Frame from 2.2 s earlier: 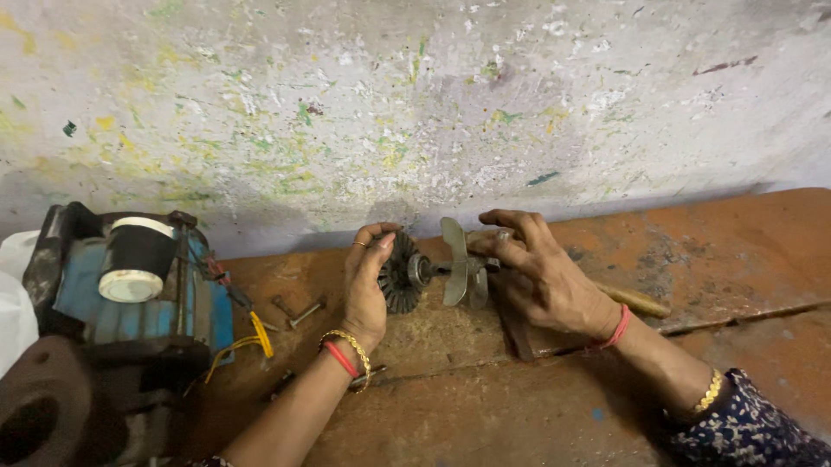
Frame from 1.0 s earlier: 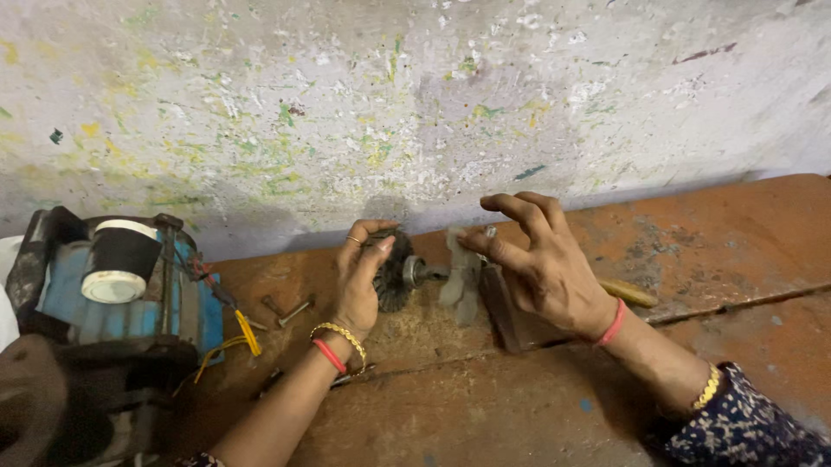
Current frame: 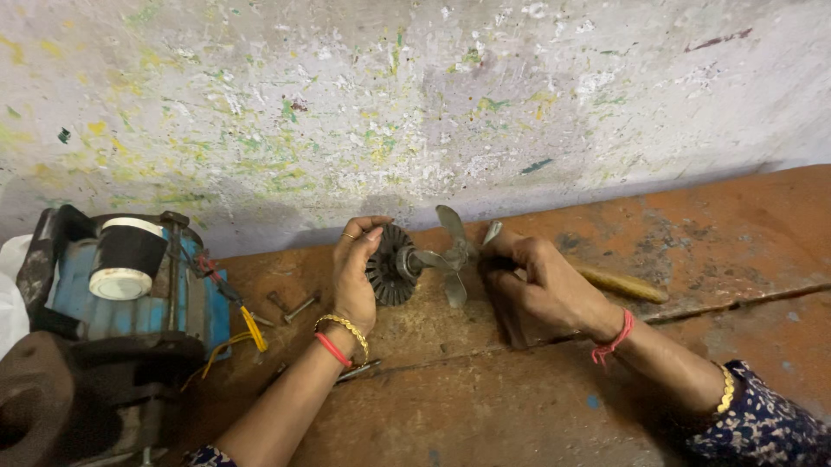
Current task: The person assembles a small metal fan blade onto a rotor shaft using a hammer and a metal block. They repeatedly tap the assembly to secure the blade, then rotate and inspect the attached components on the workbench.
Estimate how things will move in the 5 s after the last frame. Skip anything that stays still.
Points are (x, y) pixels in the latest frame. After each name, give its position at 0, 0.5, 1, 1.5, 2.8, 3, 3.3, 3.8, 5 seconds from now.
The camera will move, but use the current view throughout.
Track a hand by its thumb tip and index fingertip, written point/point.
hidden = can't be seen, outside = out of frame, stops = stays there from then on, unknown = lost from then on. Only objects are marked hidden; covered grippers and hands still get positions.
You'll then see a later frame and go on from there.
left hand: (372, 235)/(389, 228) (373, 234)/(388, 226) (371, 234)/(387, 226) (374, 233)/(391, 227) (392, 238)/(405, 228) stops
right hand: (499, 276)/(485, 273) (526, 242)/(500, 198) (495, 278)/(477, 252) (524, 258)/(494, 216) (481, 321)/(447, 255) (486, 314)/(442, 247) (466, 298)/(493, 241) (470, 326)/(448, 275) (468, 266)/(486, 232)

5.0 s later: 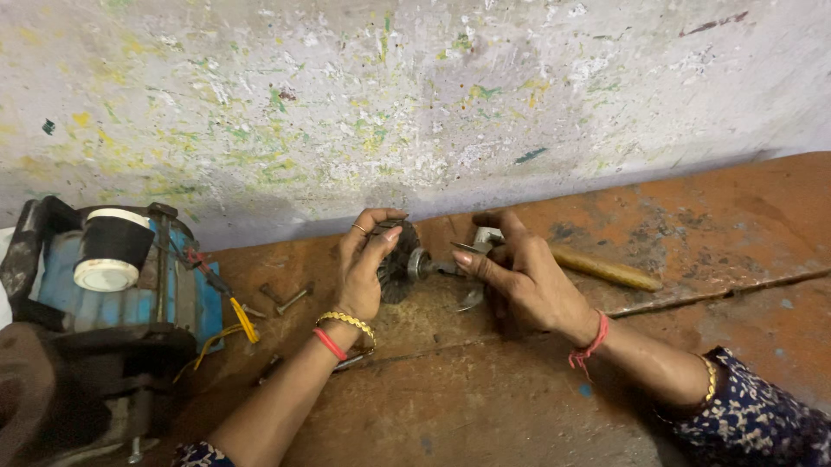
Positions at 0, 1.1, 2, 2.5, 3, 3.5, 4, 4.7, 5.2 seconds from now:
small hammer with wooden handle: (573, 259) (573, 259) (573, 259) (573, 259) (573, 259) (573, 259) (568, 256) (554, 266) (515, 264)
left hand: (387, 231)/(401, 220) (385, 227)/(398, 221) (370, 225)/(389, 219) (379, 226)/(401, 215) (383, 227)/(404, 219) (386, 228)/(406, 222) (374, 224)/(396, 215) (383, 229)/(397, 217) (381, 231)/(388, 227)
right hand: (461, 259)/(481, 225) (467, 322)/(441, 258) (486, 289)/(489, 199) (475, 292)/(457, 256) (481, 294)/(459, 257) (471, 284)/(454, 253) (526, 256)/(538, 213) (534, 256)/(534, 273) (503, 262)/(511, 261)

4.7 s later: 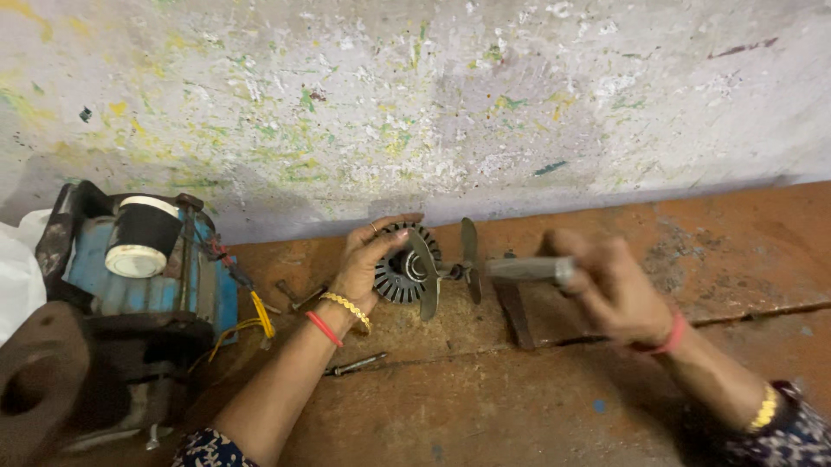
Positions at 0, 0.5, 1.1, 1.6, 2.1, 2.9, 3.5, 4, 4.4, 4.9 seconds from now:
small hammer with wooden handle: (578, 275) (542, 271) (523, 267) (523, 264) (526, 266) (524, 287) (539, 273) (535, 269) (519, 274) (512, 270)
right hand: (553, 264)/(550, 282) (523, 269)/(530, 268) (505, 279)/(537, 279) (503, 275)/(529, 277) (513, 269)/(538, 276) (509, 294)/(529, 284) (518, 272)/(537, 266) (514, 264)/(531, 263) (511, 282)/(517, 280) (500, 282)/(518, 279)

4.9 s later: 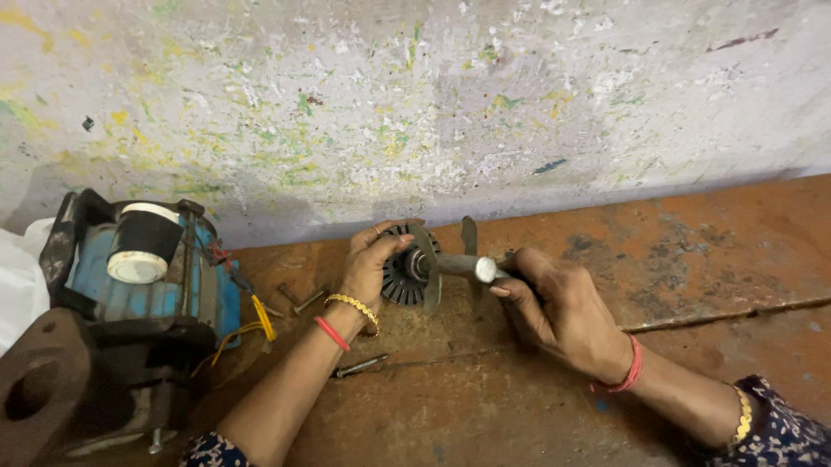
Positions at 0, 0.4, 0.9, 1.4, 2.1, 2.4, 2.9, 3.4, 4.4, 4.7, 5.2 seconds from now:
small hammer with wooden handle: (512, 274) (508, 282) (527, 267) (528, 263) (513, 279) (513, 275) (540, 258) (537, 271) (513, 285) (514, 284) (549, 275)
left hand: (404, 237)/(414, 225) (402, 240)/(399, 224) (400, 243)/(405, 227) (403, 238)/(395, 226) (402, 239)/(413, 229) (403, 239)/(414, 230) (400, 241)/(407, 223) (403, 240)/(408, 224) (400, 238)/(409, 226) (403, 240)/(417, 228) (402, 247)/(410, 227)
right hand: (500, 286)/(519, 282) (493, 294)/(503, 287) (515, 270)/(525, 268) (518, 261)/(534, 272) (506, 278)/(511, 286) (498, 276)/(521, 287) (532, 254)/(547, 267) (516, 265)/(534, 270) (497, 299)/(515, 290) (496, 299)/(516, 287) (528, 290)/(546, 271)

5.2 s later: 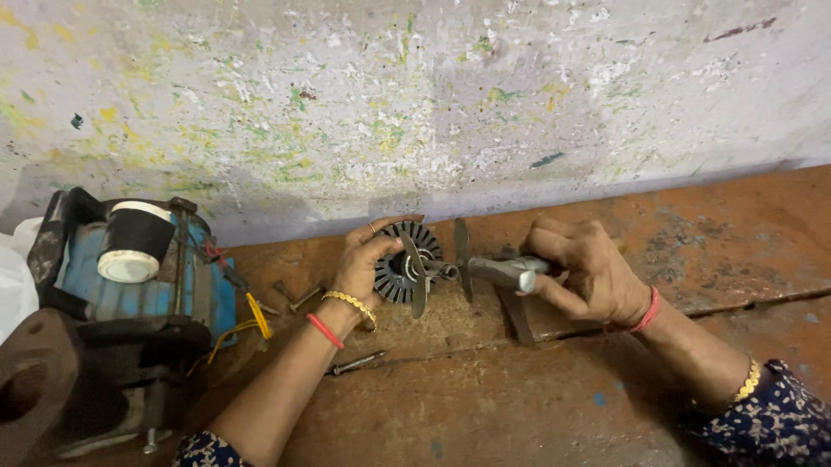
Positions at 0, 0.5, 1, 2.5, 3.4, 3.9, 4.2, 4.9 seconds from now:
metal rotor with shaft and fan blades: (415, 266) (417, 265) (427, 265) (432, 266) stops
small hammer with wooden handle: (545, 269) (560, 226) (600, 245) stops
right hand: (524, 283)/(542, 264) (533, 235)/(544, 230) (534, 224)/(535, 202) (498, 281)/(475, 240) (476, 313)/(485, 235) (480, 314)/(478, 214) (464, 317)/(484, 250) (476, 308)/(484, 218)

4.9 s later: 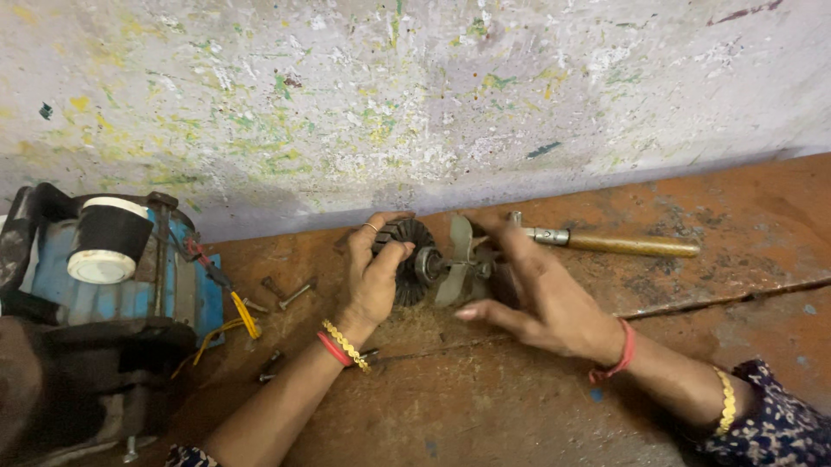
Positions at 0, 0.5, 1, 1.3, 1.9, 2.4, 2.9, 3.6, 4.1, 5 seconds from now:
left hand: (402, 245)/(408, 221) (399, 242)/(411, 223) (406, 248)/(415, 223) (399, 241)/(411, 222) (406, 246)/(414, 224) (417, 261)/(416, 225) (417, 229)/(420, 225) (414, 230)/(419, 225) (416, 231)/(421, 226) (421, 236)/(428, 229)
right hand: (471, 309)/(478, 215) (489, 290)/(478, 218) (503, 300)/(453, 272) (470, 330)/(472, 210) (495, 313)/(457, 252) (464, 315)/(478, 235) (480, 306)/(503, 265) (485, 309)/(485, 239) (485, 307)/(483, 236) (455, 303)/(465, 253)

